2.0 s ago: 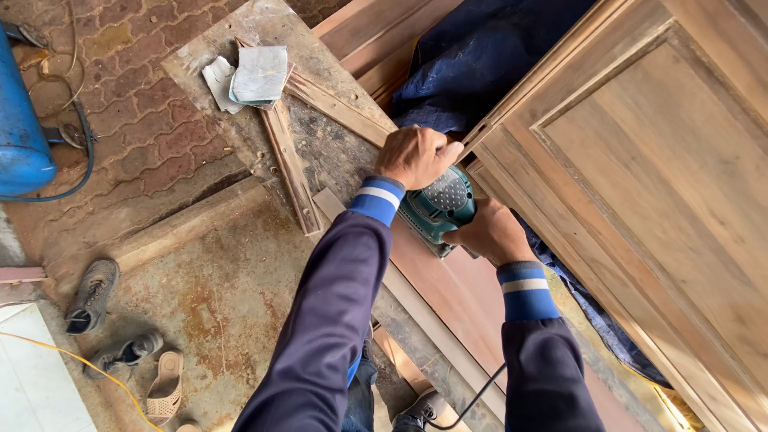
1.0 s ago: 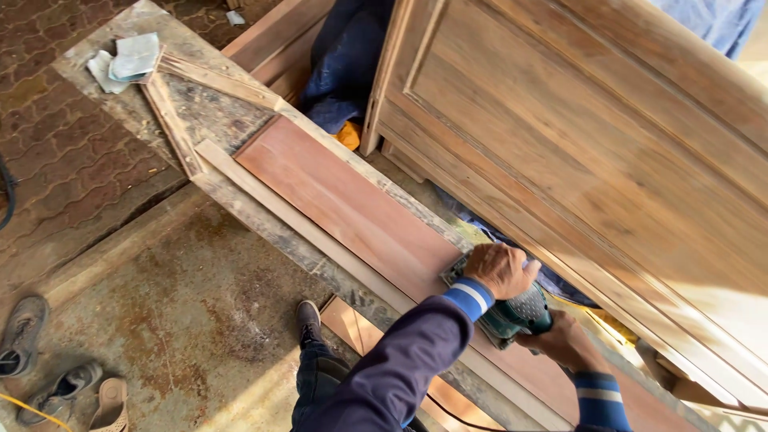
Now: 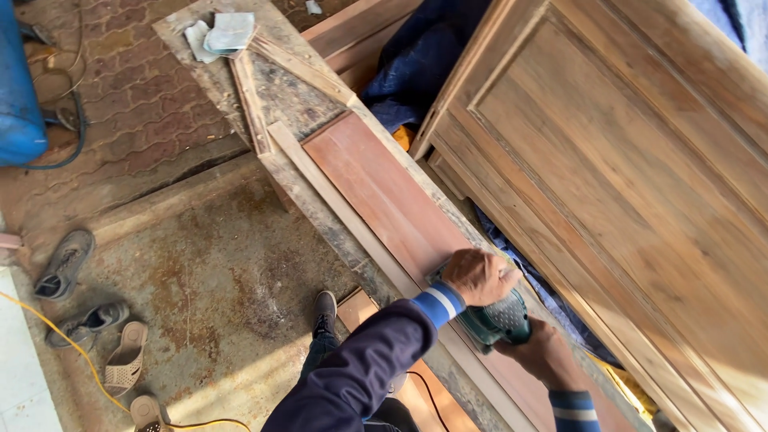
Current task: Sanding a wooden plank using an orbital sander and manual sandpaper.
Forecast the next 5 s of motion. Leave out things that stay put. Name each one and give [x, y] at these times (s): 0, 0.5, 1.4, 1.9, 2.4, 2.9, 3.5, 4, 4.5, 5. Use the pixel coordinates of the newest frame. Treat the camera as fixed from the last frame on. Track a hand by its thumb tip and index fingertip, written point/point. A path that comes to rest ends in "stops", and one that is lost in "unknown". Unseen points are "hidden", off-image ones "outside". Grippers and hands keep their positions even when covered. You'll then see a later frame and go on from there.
teal corded orbital sander: [493, 317] [391, 212] [336, 153] [420, 256] [525, 375] [554, 413] [417, 285] [318, 170] [295, 144] [338, 208]
left hand: [516, 267]/[495, 281] [406, 160]/[392, 174] [346, 97]/[337, 111] [439, 204]/[422, 215] [563, 336]/[535, 341] [595, 379]/[572, 380] [433, 233]/[410, 249] [324, 113]/[318, 128] [296, 85]/[288, 102] [347, 151]/[336, 167]
right hand: [496, 345]/[506, 329] [393, 240]/[409, 236] [339, 179]/[354, 173] [422, 285]/[436, 281] [527, 409]/[541, 402] outside [421, 315]/[440, 304] [322, 198]/[341, 186] [302, 171]/[320, 157] [344, 238]/[361, 222]

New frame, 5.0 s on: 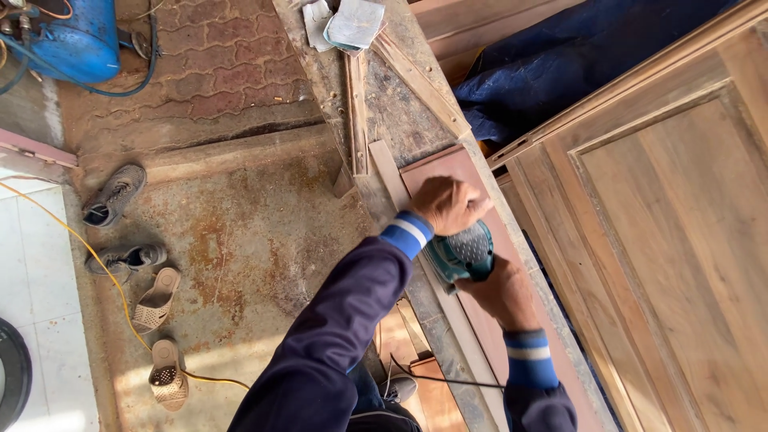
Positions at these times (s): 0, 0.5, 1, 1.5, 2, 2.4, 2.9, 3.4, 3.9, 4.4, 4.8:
teal corded orbital sander: [460, 251] [530, 389] outside [541, 429] [452, 260] [407, 164] [424, 191] [510, 319] [486, 235] [445, 150] [475, 194]
left hand: [492, 199]/[466, 207] [571, 350]/[538, 353] outside [591, 400]/[553, 408] [480, 210]/[458, 218] [432, 107]/[413, 126] [455, 136]/[434, 149] [549, 275]/[518, 289] [523, 180]/[498, 197] [477, 89]/[455, 107] [510, 135]/[485, 146]
right hand: [458, 284]/[475, 269] [525, 416]/[542, 403] outside outside [450, 291]/[469, 278] [403, 195]/[424, 186] [420, 222]/[436, 210] [505, 351]/[523, 343] [485, 267]/[499, 267] [445, 180]/[460, 172] [472, 222]/[484, 219]

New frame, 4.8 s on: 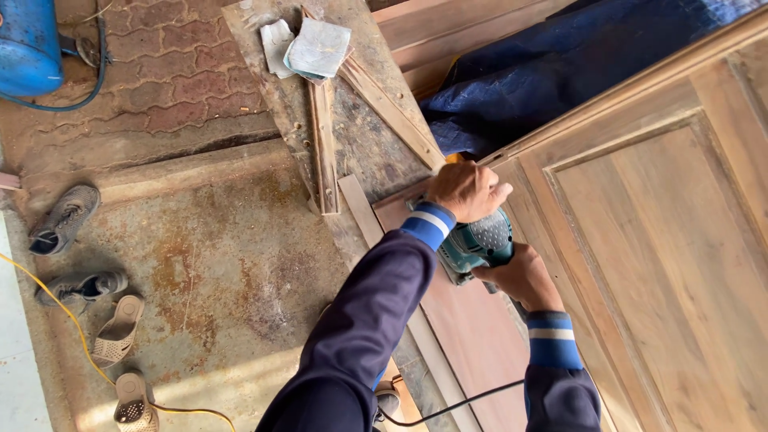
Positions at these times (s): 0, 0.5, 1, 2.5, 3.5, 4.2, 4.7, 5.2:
teal corded orbital sander: [478, 242] [545, 359] outside [467, 254] [413, 221] [539, 411] outside [518, 426]
left hand: [511, 184]/[484, 193] [595, 321]/[565, 315] outside [502, 200]/[476, 207] [441, 165]/[421, 172] [591, 384]/[564, 379] outside [565, 397]/[537, 395]
right hand: [477, 271]/[488, 265] [539, 388]/[548, 382] outside [465, 280]/[479, 277] [412, 251]/[426, 240] outside outside outside

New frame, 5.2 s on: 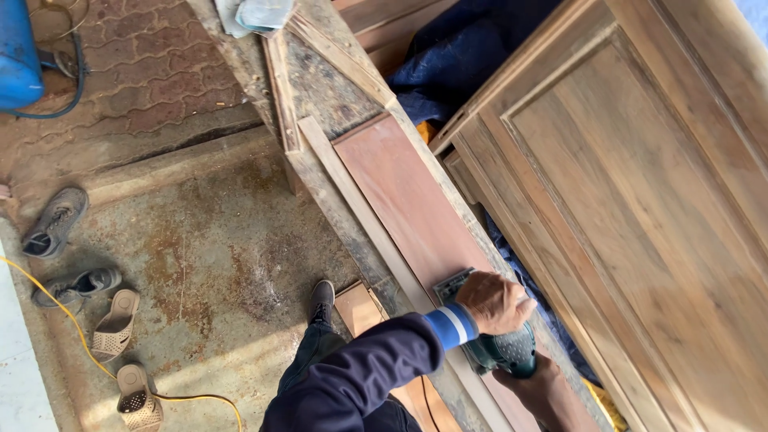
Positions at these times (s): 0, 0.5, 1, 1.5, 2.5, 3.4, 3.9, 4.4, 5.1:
teal corded orbital sander: [498, 341] [414, 207] [359, 154] [413, 234] [505, 365] [377, 155] [385, 127] [383, 131] [469, 248]
left hand: [535, 299]/[511, 306] [435, 153]/[417, 166] [379, 98]/[364, 112] [440, 182]/[420, 193] [542, 327]/[511, 338] [398, 98]/[378, 117] [408, 67]/[391, 81] [404, 71]/[387, 88] [507, 197]/[487, 203]
right hand: [495, 373]/[508, 364] [415, 237]/[430, 230] [358, 182]/[376, 176] [410, 262]/[424, 248] [506, 401]/[519, 386] [376, 183]/[393, 179] [382, 153]/[397, 149] [380, 157]/[400, 151] [466, 277]/[476, 276]

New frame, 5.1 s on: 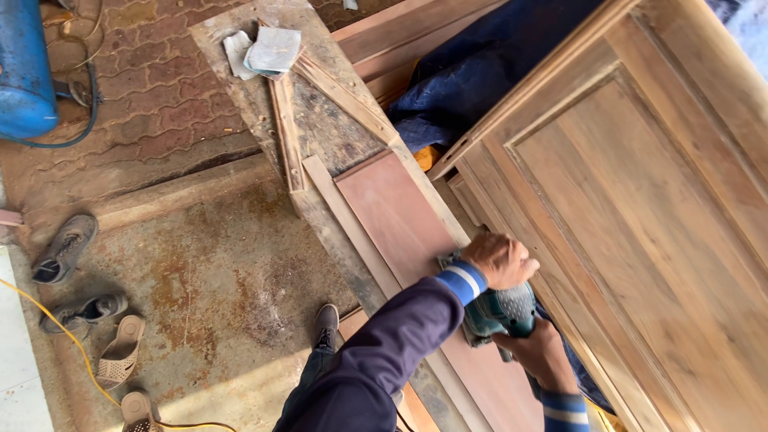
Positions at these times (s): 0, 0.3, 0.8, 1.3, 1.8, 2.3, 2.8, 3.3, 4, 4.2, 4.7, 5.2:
teal corded orbital sander: [498, 307] [547, 383] outside [527, 391] [424, 246] [360, 183] [385, 241] [489, 392] outside [521, 399] [420, 254] [349, 164]
left hand: [538, 260]/[516, 262] [597, 344]/[573, 345] [638, 424]/[607, 431] [565, 349]/[538, 357] [449, 191]/[431, 202] [373, 124]/[358, 140] [404, 184]/[388, 200] [524, 351]/[495, 361] [610, 426]/[573, 424] [564, 370]/[530, 375] [438, 203]/[421, 214] [365, 105]/[351, 123]
right hand: [495, 336]/[504, 334] [543, 414]/[555, 417] outside [529, 422]/[539, 419] [426, 275]/[443, 270] [360, 212]/[381, 206] [386, 272]/[401, 263] [491, 425]/[507, 411] outside [518, 420]/[527, 409] [426, 283]/[445, 272] [347, 188]/[366, 188]

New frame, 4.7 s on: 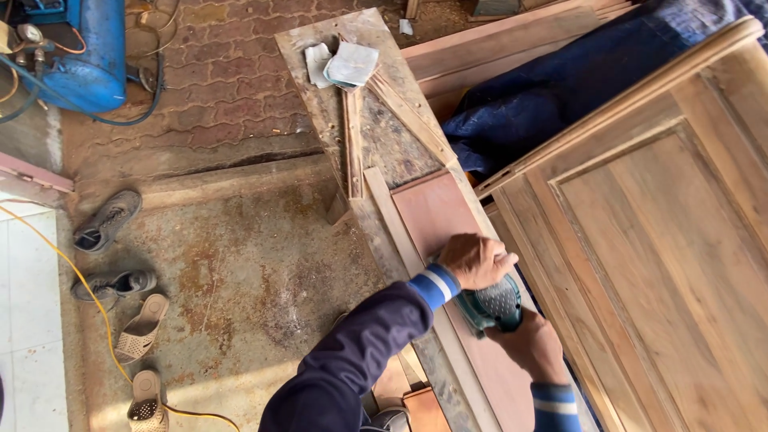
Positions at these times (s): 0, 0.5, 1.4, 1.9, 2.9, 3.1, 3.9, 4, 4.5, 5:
teal corded orbital sander: [488, 301] [430, 203] [395, 184] [450, 209] [475, 193] [467, 181] [427, 164] [439, 163] [445, 164] [427, 169]
left hand: [518, 256]/[495, 262] [454, 150]/[435, 164] [421, 138]/[398, 149] [480, 164]/[459, 178] [512, 155]/[495, 168] [502, 143]/[481, 155] [451, 122]/[430, 136] [467, 119]/[446, 137] [470, 119]/[445, 136] [450, 128]/[432, 143]
right hand: [489, 330]/[508, 322] [426, 227]/[443, 229] [393, 212]/[412, 207] [447, 240]/[463, 238] [471, 221]/[482, 224] [466, 208]/[477, 210] [424, 192]/[442, 183] [436, 192]/[455, 185] [441, 193]/[455, 189] [422, 197]/[440, 192]

